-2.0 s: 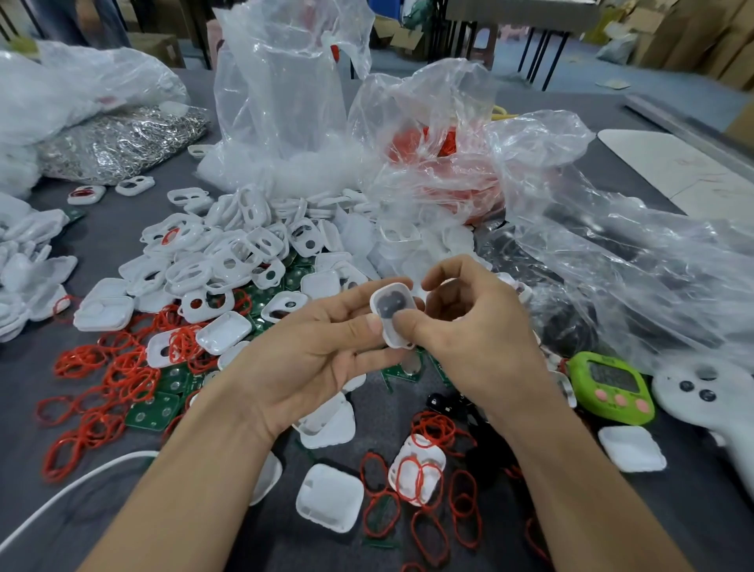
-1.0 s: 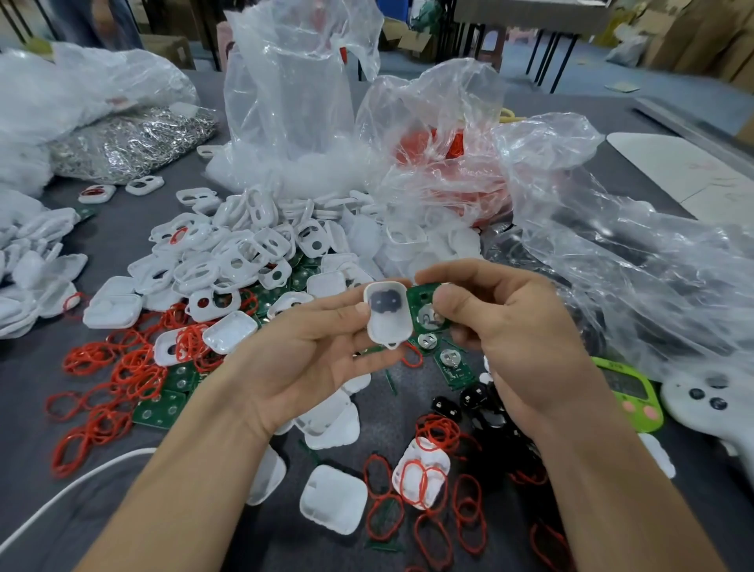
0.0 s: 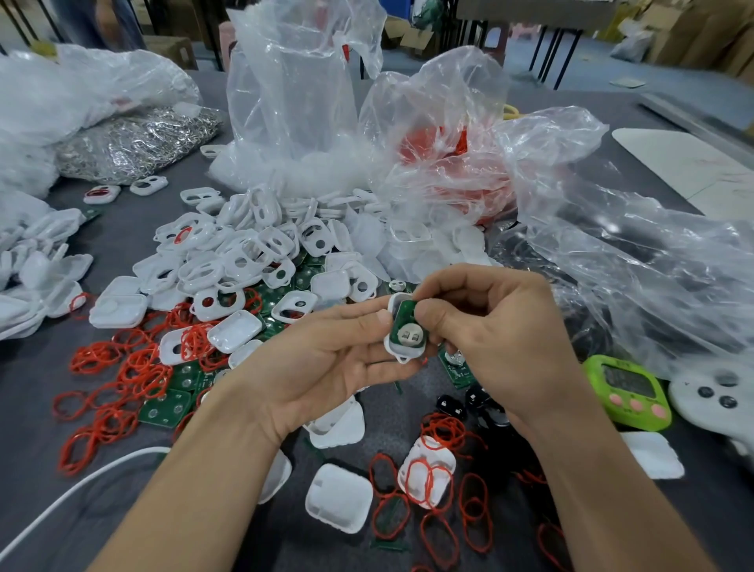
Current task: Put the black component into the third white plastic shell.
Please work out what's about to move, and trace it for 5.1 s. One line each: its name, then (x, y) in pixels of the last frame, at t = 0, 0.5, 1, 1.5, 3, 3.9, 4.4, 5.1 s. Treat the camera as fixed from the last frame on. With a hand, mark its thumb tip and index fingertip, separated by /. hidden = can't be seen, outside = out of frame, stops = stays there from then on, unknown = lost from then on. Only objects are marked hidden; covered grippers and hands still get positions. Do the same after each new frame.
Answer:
green circuit board with coin battery: (406, 326) (410, 326) (409, 324) (406, 318) (403, 316) stops
left hand: (397, 315)/(432, 311) (400, 317)/(435, 309) (397, 311)/(438, 306) (402, 304)/(435, 307) (394, 324)/(417, 301) (397, 319)/(413, 298) (398, 326)/(407, 296) (402, 322)/(402, 285)
right hand: (415, 307)/(415, 308) (411, 304)/(410, 296) (410, 304)/(413, 289) (417, 294)/(423, 292) (408, 304)/(402, 300) stops

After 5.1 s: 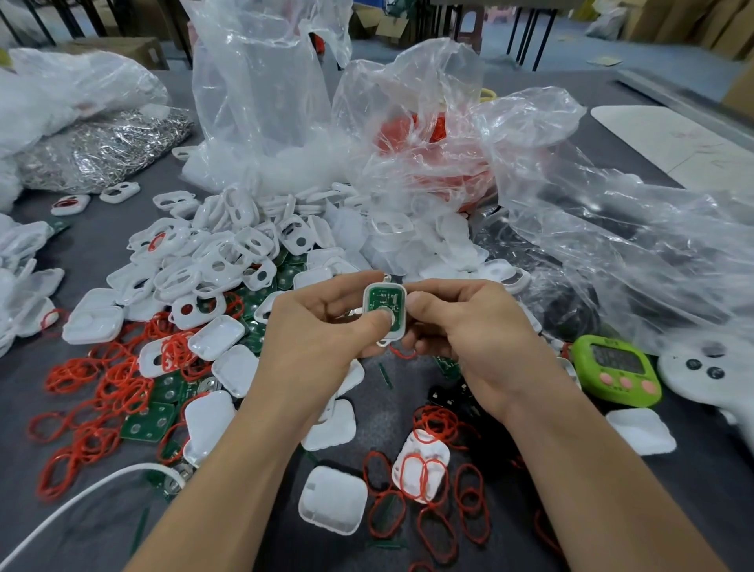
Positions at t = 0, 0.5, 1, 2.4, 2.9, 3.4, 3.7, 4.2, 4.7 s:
white front shell with black insert and red ring: (383, 313) (377, 320) (376, 322) (380, 323) (377, 328) (383, 320) (378, 325) (380, 321) (382, 319)
green circuit board with coin battery: (384, 308) (377, 312) (376, 313) (380, 314) (380, 323) (383, 311) (378, 317) (382, 314) (383, 311)
left hand: (386, 317)/(384, 279) (388, 319)/(387, 277) (392, 326)/(388, 284) (377, 313)/(386, 286) (375, 303)/(384, 289) (383, 321)/(389, 290) (381, 327)/(386, 297) (384, 328)/(387, 292) (377, 317)/(388, 288)
right hand: (405, 302)/(389, 298) (399, 308)/(386, 304) (398, 309)/(386, 307) (386, 316)/(385, 312) (382, 311)/(384, 312) (391, 298)/(385, 296) (386, 318)/(383, 313) (389, 317)/(386, 309) (386, 297)/(386, 292)

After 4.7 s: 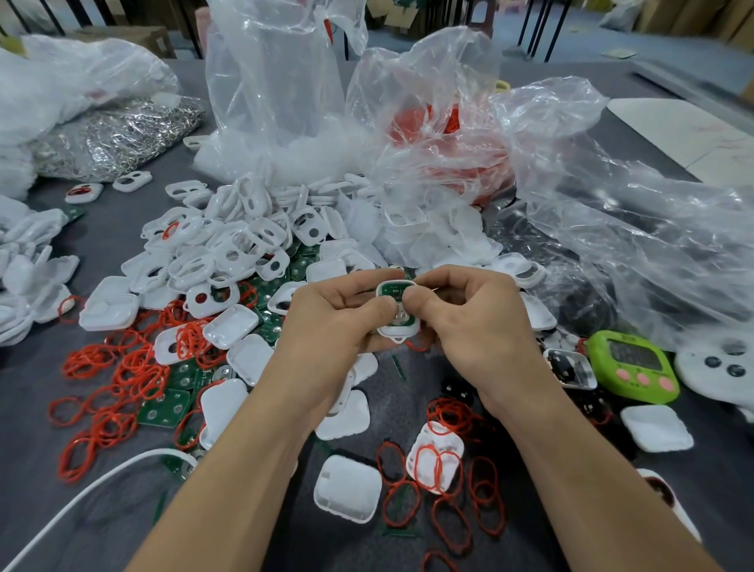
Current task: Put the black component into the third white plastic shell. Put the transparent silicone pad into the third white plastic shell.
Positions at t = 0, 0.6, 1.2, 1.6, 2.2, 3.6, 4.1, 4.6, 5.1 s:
white front shell with black insert and red ring: (397, 310) (396, 310) (383, 305) (384, 302) (383, 306) (390, 309) (390, 307) (393, 313) (405, 322)
green circuit board with coin battery: (398, 303) (396, 303) (383, 300) (381, 297) (382, 303) (389, 304) (391, 303) (393, 307) hidden
white plastic back cover: hidden hidden (513, 344) (506, 341) hidden (424, 290) (454, 277) (422, 305) (408, 320)
left hand: (391, 309)/(403, 280) (388, 304)/(401, 281) (384, 306)/(392, 281) (382, 306)/(390, 281) (375, 296)/(388, 281) (377, 294)/(399, 279) (376, 292)/(400, 279) (378, 294)/(401, 280) (388, 298)/(412, 290)
right hand: (402, 289)/(402, 283) (397, 293)/(398, 289) (503, 292)/(494, 292) (499, 341)/(493, 324) (497, 289)/(481, 285) (435, 301)/(425, 268) (464, 297)/(439, 258) (431, 290)/(421, 279) (415, 295)/(401, 286)

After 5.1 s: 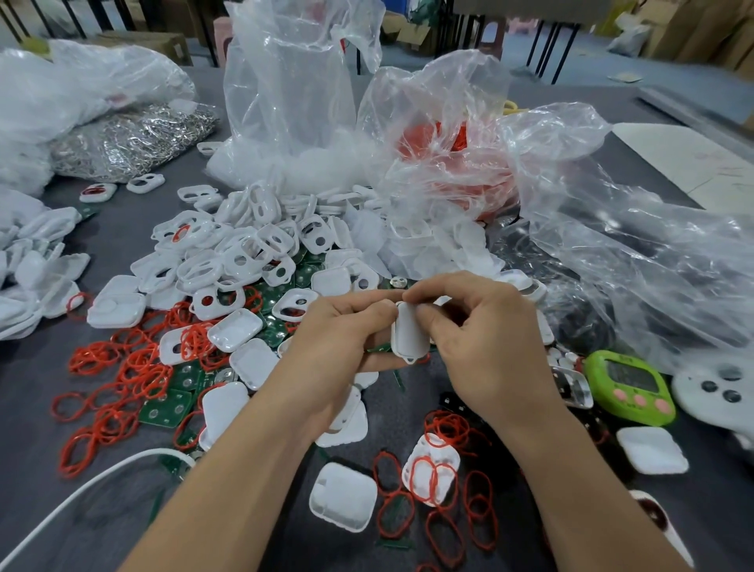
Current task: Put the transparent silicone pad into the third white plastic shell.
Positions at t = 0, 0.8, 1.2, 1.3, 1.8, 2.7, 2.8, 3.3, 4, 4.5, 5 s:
white front shell with black insert and red ring: (406, 333) (405, 325) (408, 332) (410, 336) (397, 310) (404, 321) (407, 318) (423, 294) (407, 293) (404, 306) (403, 314)
white plastic back cover: (410, 331) (405, 324) (408, 331) (410, 335) (397, 309) (404, 318) (407, 315) (428, 290) (409, 290) (407, 302) (405, 312)
left hand: (390, 309)/(415, 302) (386, 308)/(399, 288) (390, 312)/(403, 302) (389, 315)/(404, 308) (381, 290)/(384, 279) (404, 290)/(403, 274) (408, 289)/(405, 272) (434, 310)/(415, 330) (412, 292)/(376, 351) (420, 304)/(379, 342) (428, 314)/(375, 346)
right hand: (418, 307)/(404, 298) (411, 301)/(417, 307) (411, 305)/(416, 311) (410, 308)/(415, 316) (411, 320)/(401, 293) (394, 309)/(391, 298) (397, 301)/(393, 293) (430, 291)/(418, 275) (411, 309)/(402, 275) (422, 320)/(398, 287) (420, 307)/(408, 294)

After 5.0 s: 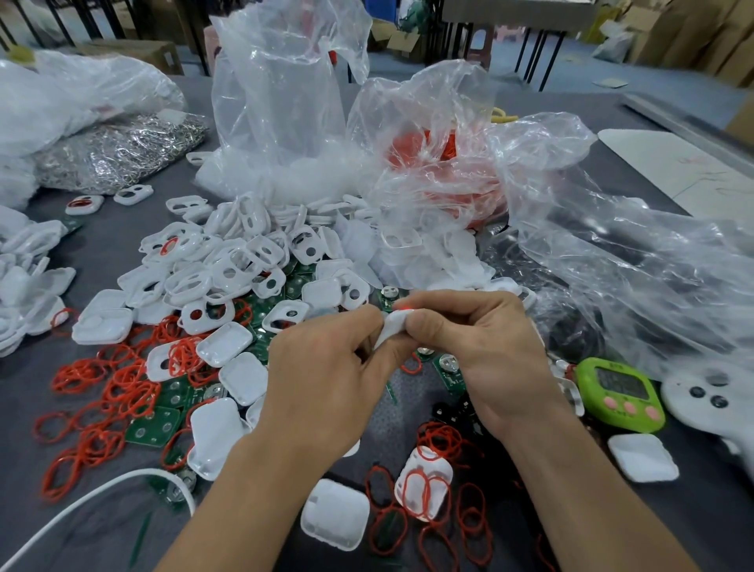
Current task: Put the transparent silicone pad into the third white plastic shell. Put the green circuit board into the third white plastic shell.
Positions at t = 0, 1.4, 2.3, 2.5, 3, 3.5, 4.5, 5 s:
white front shell with black insert and red ring: (392, 327) (407, 323) (386, 322) (390, 323) (394, 324) (396, 327) (660, 504) (652, 506)
left hand: (418, 327)/(365, 360) (397, 319)/(408, 290) (392, 304)/(387, 289) (395, 309)/(395, 295) (395, 323)/(406, 294) (398, 313)/(404, 294) (551, 488)/(554, 400) (428, 418)/(465, 411)
right hand: (409, 320)/(397, 307) (403, 314)/(393, 302) (392, 347)/(374, 311) (390, 347)/(379, 312) (393, 333)/(381, 312) (394, 342)/(380, 316) (674, 517)/(659, 500) (601, 411)/(561, 378)

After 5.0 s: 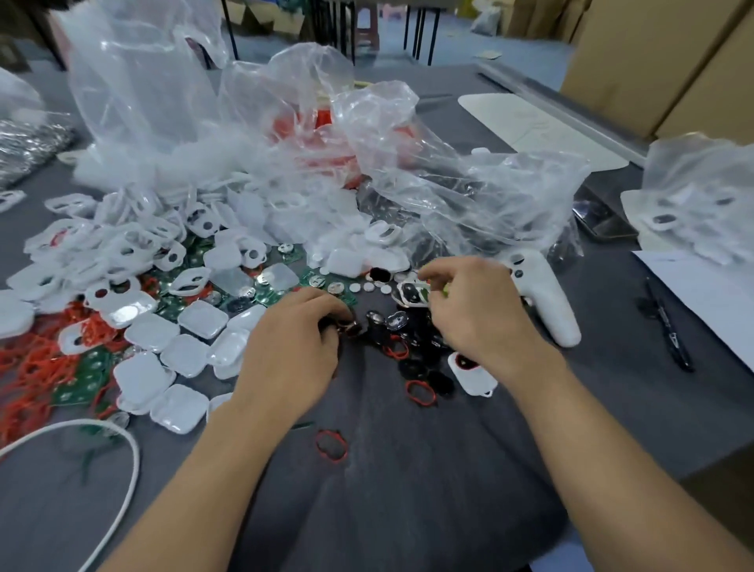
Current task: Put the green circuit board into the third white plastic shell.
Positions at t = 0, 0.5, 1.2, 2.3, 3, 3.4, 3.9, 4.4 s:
white front shell with empty cutouts: (252, 251) (252, 251) (252, 251) (252, 274) (299, 290) (255, 262) (228, 246) (220, 250)
white plastic back cover: hidden hidden (259, 248) (300, 298) (300, 298) (300, 298) (300, 298) (290, 304)
left hand: (323, 330)/(349, 318) (275, 276)/(282, 250) (204, 272)/(197, 228) (245, 284)/(261, 248) (291, 267)/(287, 247) (241, 244)/(255, 241) (237, 248)/(233, 235) (223, 254)/(234, 232)
right hand: (439, 293)/(413, 279) (346, 258)/(327, 248) (264, 239)/(263, 243) (356, 260)/(343, 260) (374, 252)/(358, 253) (352, 260)/(342, 253) (331, 259)/(306, 256) (284, 309)/(276, 305)

